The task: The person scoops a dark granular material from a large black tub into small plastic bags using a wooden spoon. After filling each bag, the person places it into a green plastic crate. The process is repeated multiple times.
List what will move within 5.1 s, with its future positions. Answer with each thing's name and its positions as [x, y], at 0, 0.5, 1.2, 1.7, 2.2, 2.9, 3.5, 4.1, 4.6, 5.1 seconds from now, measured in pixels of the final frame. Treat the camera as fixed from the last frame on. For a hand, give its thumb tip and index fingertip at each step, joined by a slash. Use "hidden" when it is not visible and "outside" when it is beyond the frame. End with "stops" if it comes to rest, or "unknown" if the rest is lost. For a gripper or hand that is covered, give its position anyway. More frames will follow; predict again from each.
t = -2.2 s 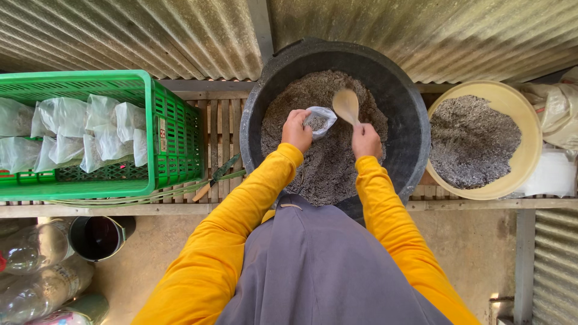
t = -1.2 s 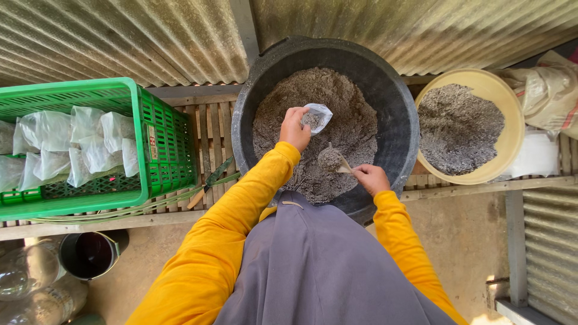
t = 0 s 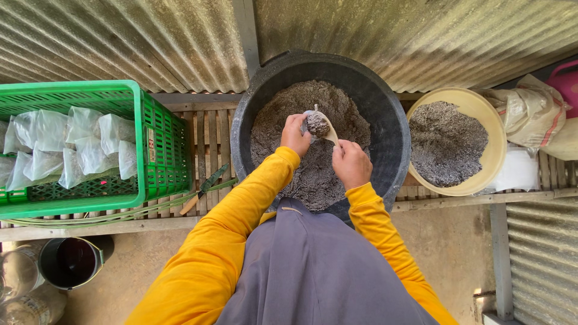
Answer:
wooden spoon: [324, 128] [324, 124] [327, 188] [329, 182] [328, 132] [319, 124] [323, 97] [312, 104] [348, 126] [334, 102]
left hand: [306, 132]/[307, 114] [307, 132]/[306, 113] [303, 133]/[305, 116] [303, 131]/[305, 118] [304, 133]/[307, 118] [303, 132]/[302, 116] [297, 127]/[301, 116] [297, 136]/[301, 121] [302, 135]/[305, 123] [296, 123]/[300, 107]
right hand: [337, 146]/[340, 141] [327, 150]/[337, 137] [339, 194]/[336, 190] [348, 188]/[341, 185] [343, 151]/[339, 145] [326, 154]/[333, 137] [321, 125]/[326, 128] [318, 127]/[326, 132] [358, 138]/[359, 134] [344, 116]/[342, 106]

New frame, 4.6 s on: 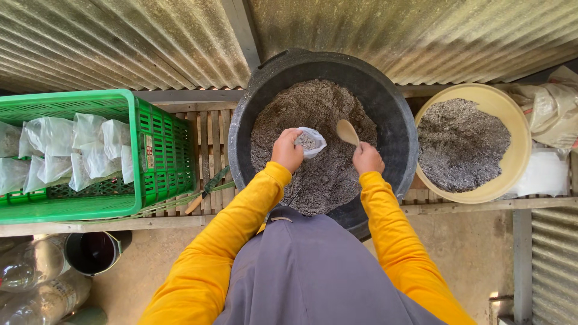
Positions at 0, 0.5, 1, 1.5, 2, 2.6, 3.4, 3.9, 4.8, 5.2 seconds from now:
wooden spoon: [348, 133] [336, 105] [335, 165] [337, 164] [341, 150] [322, 147] [332, 147] [323, 124] [335, 165] [334, 171]
small clear plastic bag: [310, 142] [302, 127] [300, 135] [311, 140] [312, 143] [314, 142] [312, 140] [312, 145] [303, 145] [302, 146]
left hand: [298, 145]/[301, 132] [290, 133]/[294, 117] [287, 141]/[289, 127] [301, 144]/[304, 132] [303, 148]/[307, 133] [309, 151]/[308, 130] [302, 146]/[306, 133] [301, 153]/[308, 148] [291, 147]/[295, 135] [294, 145]/[292, 137]
right hand: [358, 145]/[360, 141] [346, 120]/[344, 110] [337, 170]/[335, 161] [346, 173]/[345, 170] [357, 174]/[354, 166] [336, 170]/[339, 158] [341, 168]/[346, 156] [322, 146]/[324, 147] [343, 177]/[345, 174] [343, 182]/[345, 179]

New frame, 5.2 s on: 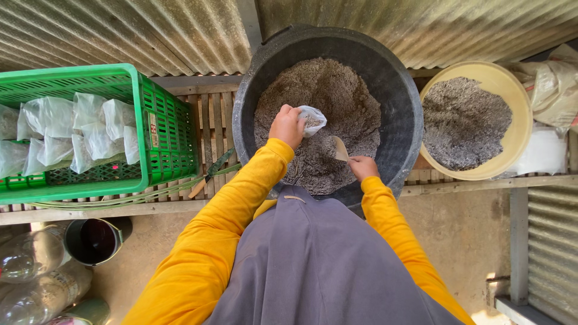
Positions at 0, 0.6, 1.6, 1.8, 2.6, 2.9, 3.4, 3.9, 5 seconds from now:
wooden spoon: [340, 150] [325, 116] [334, 148] [337, 153] [329, 120] [325, 116] [316, 94] [329, 92] [350, 145]
left hand: [303, 119]/[301, 112] [300, 121]/[304, 104] [294, 123]/[296, 108] [294, 124]/[301, 111] [303, 125]/[308, 106] [302, 125]/[305, 106] [299, 124]/[303, 114] [300, 115]/[302, 106] [309, 121]/[314, 107]
right hand: [350, 160]/[351, 157] [341, 136]/[342, 126] [343, 159]/[343, 154] [344, 161]/[341, 157] [342, 145]/[344, 134] [337, 145]/[343, 129] [319, 120]/[320, 121] [338, 114]/[340, 114] [366, 164]/[362, 157]

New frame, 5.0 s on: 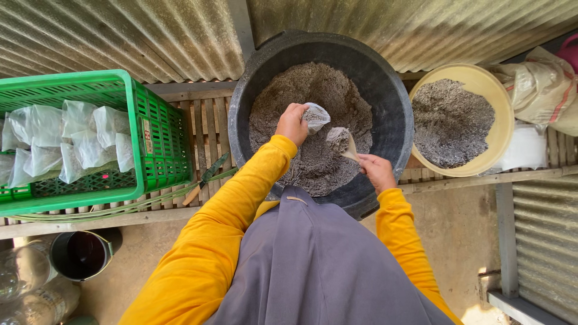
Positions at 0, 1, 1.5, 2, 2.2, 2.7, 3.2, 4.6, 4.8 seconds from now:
wooden spoon: [344, 144] [319, 113] [331, 93] [318, 91] [312, 95] [319, 80] [330, 138] [323, 116] [321, 113]
right hand: [361, 162]/[357, 156] [328, 140]/[335, 123] [327, 116]/[327, 121] [317, 122]/[320, 123] [319, 117]/[317, 120] [324, 107]/[329, 111] [340, 148]/[341, 146] [338, 136]/[339, 126] [329, 139]/[336, 124]

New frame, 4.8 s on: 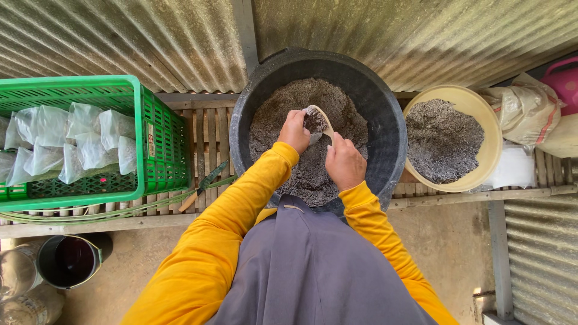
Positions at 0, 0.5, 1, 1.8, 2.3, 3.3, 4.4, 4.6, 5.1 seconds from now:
wooden spoon: [322, 122] [342, 115] [323, 176] [340, 131] [322, 120] [317, 168] [311, 112] [330, 142] [323, 182]
small clear plastic bag: [313, 125] [308, 124] [309, 126] [314, 125] [312, 126] [298, 120] stops
left hand: [305, 129]/[305, 110] [295, 125]/[299, 108] [298, 126]/[301, 110] [305, 128]/[309, 110] [302, 128]/[304, 110] [288, 126]/[293, 110] [288, 120]/[287, 102] [284, 120]/[286, 104] [282, 121]/[283, 104]
right hand: [329, 147]/[336, 132] [347, 144]/[356, 131] [335, 186]/[334, 180] [355, 155]/[351, 146] [332, 151]/[337, 131] [330, 180]/[324, 173] [323, 147]/[329, 127] [342, 159]/[343, 148] [335, 193]/[330, 187]

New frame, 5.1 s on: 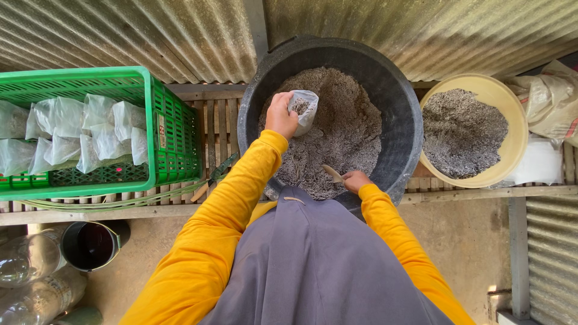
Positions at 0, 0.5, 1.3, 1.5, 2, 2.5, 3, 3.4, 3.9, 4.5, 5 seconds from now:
wooden spoon: [332, 173] [335, 164] [317, 104] [313, 99] [341, 168] [331, 175] [331, 175] [331, 175] [331, 175] [331, 173] [341, 147]
left hand: [291, 110]/[293, 93] [296, 110]/[299, 94] [305, 115]/[304, 94] [302, 114]/[301, 93] [294, 112]/[296, 95] [300, 119]/[307, 106] [296, 118]/[301, 106] [298, 107]/[293, 94] [291, 102]/[296, 95] [295, 111]/[297, 97] [294, 111]/[299, 102]
right hand: [344, 185]/[339, 179] [354, 176]/[347, 170] [328, 136]/[333, 116] [323, 136]/[329, 113] [344, 182]/[349, 174] [312, 128]/[311, 117] [357, 110]/[362, 106] [321, 105]/[325, 106] [320, 98]/[325, 99] [329, 187]/[347, 187] [353, 162]/[355, 160]

